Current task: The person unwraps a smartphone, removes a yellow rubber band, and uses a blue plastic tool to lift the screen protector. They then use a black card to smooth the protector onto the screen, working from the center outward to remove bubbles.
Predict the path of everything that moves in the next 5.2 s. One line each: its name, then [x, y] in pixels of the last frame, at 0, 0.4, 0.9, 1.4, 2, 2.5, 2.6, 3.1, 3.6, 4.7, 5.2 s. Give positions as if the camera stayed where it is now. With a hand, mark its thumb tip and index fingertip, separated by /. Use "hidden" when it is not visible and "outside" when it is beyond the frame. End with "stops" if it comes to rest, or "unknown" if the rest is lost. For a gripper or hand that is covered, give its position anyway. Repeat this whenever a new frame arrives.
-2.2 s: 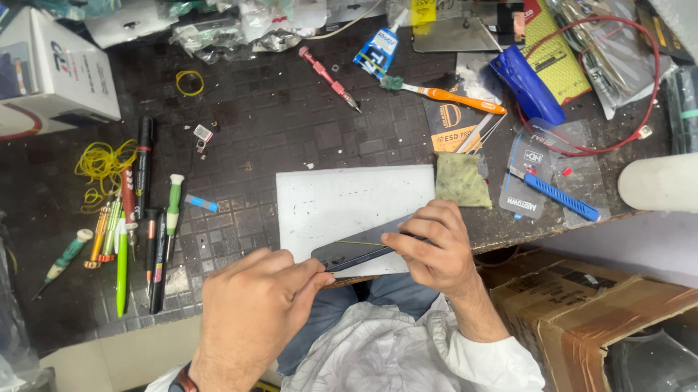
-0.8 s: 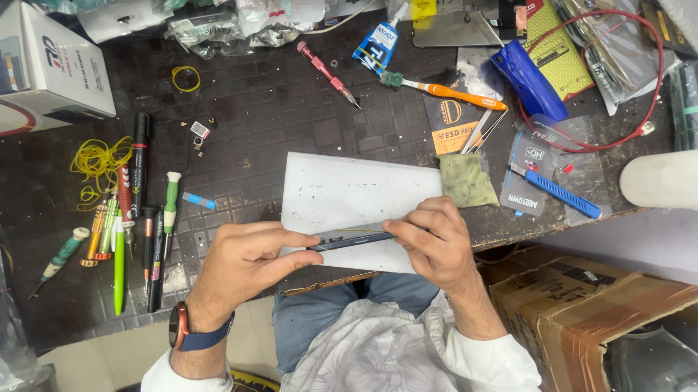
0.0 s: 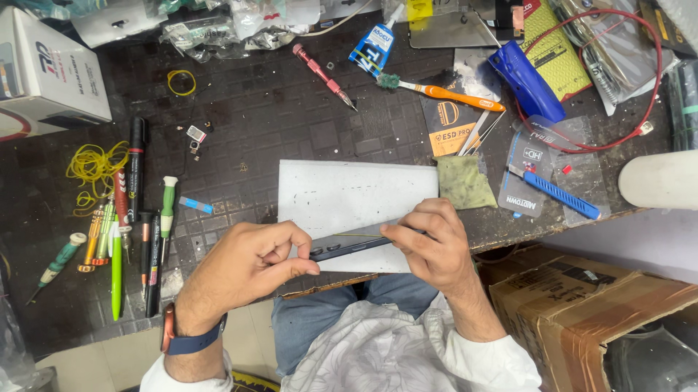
dark blue smartphone: [362, 240] [359, 237] [356, 224] [372, 208] [373, 204] [373, 202] [373, 202] [371, 207] [368, 198] stops
yellow rubber band: [360, 234] [362, 229] [391, 212] [420, 195] [422, 186] [426, 183] [426, 182] [462, 195] hidden [394, 232] [152, 192]
left hand: [316, 271]/[301, 260] [318, 259]/[307, 232] [327, 240]/[323, 221] [350, 216]/[328, 216] [338, 208]/[303, 233] [333, 201]/[300, 230] [332, 203]/[300, 232] [333, 206]/[301, 235] [329, 195]/[315, 177] [393, 242]/[392, 222] [153, 198]/[162, 219]
right hand: [386, 238]/[384, 227] [390, 233]/[386, 222] [396, 223]/[395, 202] [415, 204]/[423, 171] [432, 200]/[435, 172] [436, 196]/[449, 182] [436, 195]/[449, 179] [459, 194]/[466, 187] [434, 199]/[431, 193] [393, 238]/[402, 228] [409, 216]/[414, 212]

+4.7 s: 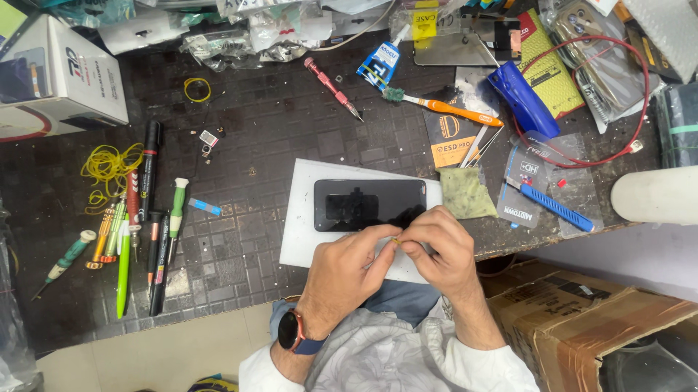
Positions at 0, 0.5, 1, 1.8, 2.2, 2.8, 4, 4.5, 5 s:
dark blue smartphone: [370, 205] [370, 205] [370, 205] [370, 205] [362, 213] [350, 217] [347, 235] [353, 252] [340, 228]
yellow rubber band: [397, 238] [165, 194] [32, 171] stops
yellow rubber band: hidden [166, 194] [55, 192] stops
white foam pad: [363, 221] [363, 221] [363, 221] [363, 221] [363, 221] [353, 223] [346, 221] stops
left hand: [396, 247]/[396, 227] [168, 200]/[175, 220] [16, 217]/[10, 182] [356, 249]/[338, 210] [360, 243]/[328, 186] [353, 249]/[316, 205] [343, 257]/[313, 232] [325, 290]/[322, 285] [322, 282]/[316, 225]
right hand: [395, 244]/[404, 235] [411, 223]/[416, 219] [408, 221]/[414, 217] [438, 238]/[440, 234] [446, 232]/[443, 229] [390, 281]/[398, 241] [436, 224]/[439, 215] [441, 223]/[442, 218] [443, 224]/[444, 220]

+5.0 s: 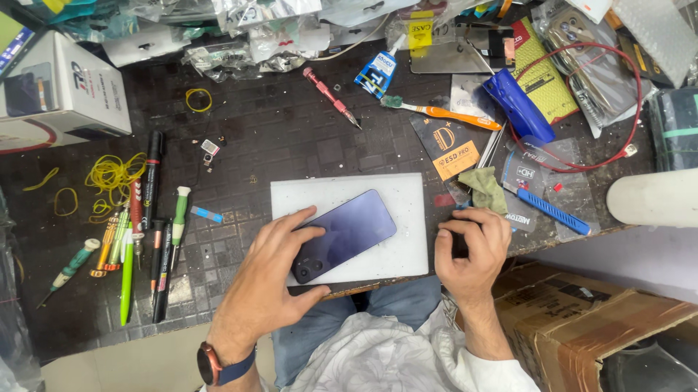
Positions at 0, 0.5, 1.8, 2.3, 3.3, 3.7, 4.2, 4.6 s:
dark blue smartphone: [344, 235] [349, 234] [349, 237] [360, 249] [359, 243] stops
blue utility knife: [550, 210] [550, 210] [489, 232] [457, 248] [431, 270] stops
left hand: [326, 288]/[320, 233] [346, 266]/[328, 207] [335, 202]/[376, 204] [326, 189]/[397, 217] [321, 190]/[388, 207] stops
right hand: [445, 231]/[446, 227] [529, 230]/[550, 211] [514, 269]/[502, 232] [478, 274]/[464, 240] [442, 285]/[434, 264] stops

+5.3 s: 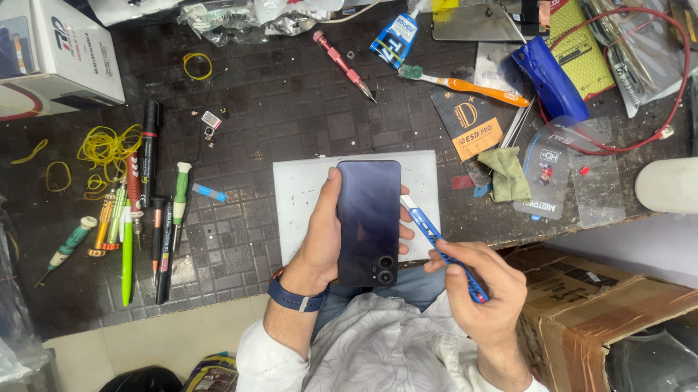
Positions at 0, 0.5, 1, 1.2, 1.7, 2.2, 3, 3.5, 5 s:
dark blue smartphone: [369, 223] [372, 225] [375, 225] [374, 223] [374, 230] [384, 255] [388, 257] [381, 256] [386, 261]
blue utility knife: [445, 249] [445, 242] [425, 257] [405, 275] [495, 244] [528, 232] [550, 274] [530, 269] [543, 232]
left hand: [330, 167]/[402, 191] [337, 170]/[406, 194] [340, 172]/[405, 194] [336, 170]/[407, 194] [342, 194]/[409, 205] [350, 244]/[420, 238] [354, 247]/[418, 240] [358, 240]/[422, 235] [363, 248]/[424, 251]
right hand: [451, 261]/[443, 242] [453, 250]/[448, 232] [436, 262]/[428, 248] [413, 284]/[414, 269] [519, 240]/[507, 235] [537, 243]/[521, 233] [477, 267]/[500, 254] [435, 246]/[487, 242] [438, 255]/[468, 235]

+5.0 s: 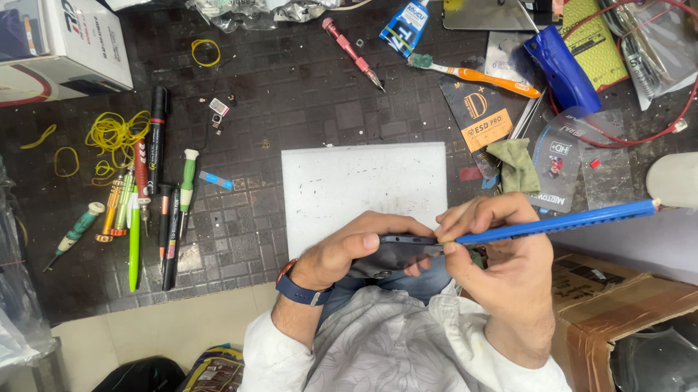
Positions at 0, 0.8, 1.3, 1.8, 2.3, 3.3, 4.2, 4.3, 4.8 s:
dark blue smartphone: [393, 253] [392, 252] [422, 312] [397, 210] [384, 229] [373, 237] [379, 230] [378, 230] [384, 224]
blue utility knife: [554, 224] [517, 329] [598, 365] [580, 319] [562, 333] [670, 280] [581, 124] stops
left hand: [370, 239]/[431, 243] [364, 242]/[426, 243] [381, 351]/[445, 290] [408, 232]/[386, 173] [412, 240]/[399, 242] [413, 244]/[387, 248] [420, 237]/[396, 237] [421, 237]/[396, 235] [424, 234]/[402, 229]
right hand: [446, 247]/[476, 227] [432, 253]/[463, 260] [501, 333]/[567, 325] [452, 243]/[499, 247] [426, 258]/[473, 256] [532, 258]/[569, 247] [469, 168]/[505, 127] [470, 163]/[509, 118] [486, 169]/[514, 135]

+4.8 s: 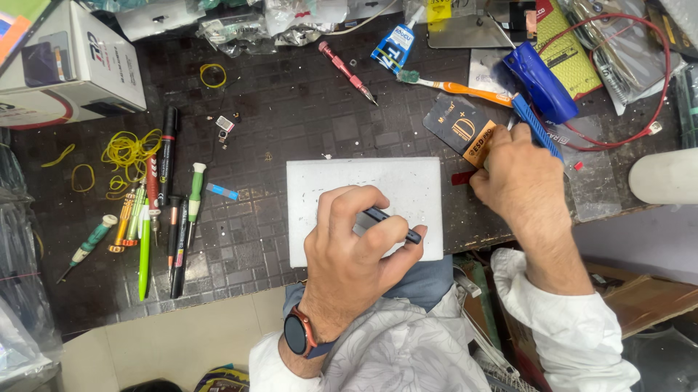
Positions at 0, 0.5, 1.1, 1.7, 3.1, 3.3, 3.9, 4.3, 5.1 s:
dark blue smartphone: [384, 222] [383, 220] [385, 219] [386, 217] [388, 215] [390, 215] [394, 202] [393, 190] [400, 189]
black and orange ESD Pro card: [464, 130] [452, 139] [500, 96] [597, 108] [562, 275] [554, 290] [559, 154] [519, 109] [507, 118]
left hand: [422, 231]/[400, 224] [422, 232]/[402, 224] [425, 230]/[404, 223] [423, 225]/[403, 221] [427, 231]/[407, 217] [426, 230]/[409, 216] [406, 226]/[367, 189] [401, 222]/[366, 175] [400, 225]/[375, 166]
right hand: [480, 175]/[505, 142] [461, 179]/[497, 135] [482, 130]/[497, 107] [588, 127]/[573, 111] [458, 248]/[497, 235] [442, 246]/[466, 238] [443, 201]/[451, 195] [450, 165]/[452, 162] [454, 169]/[459, 162]

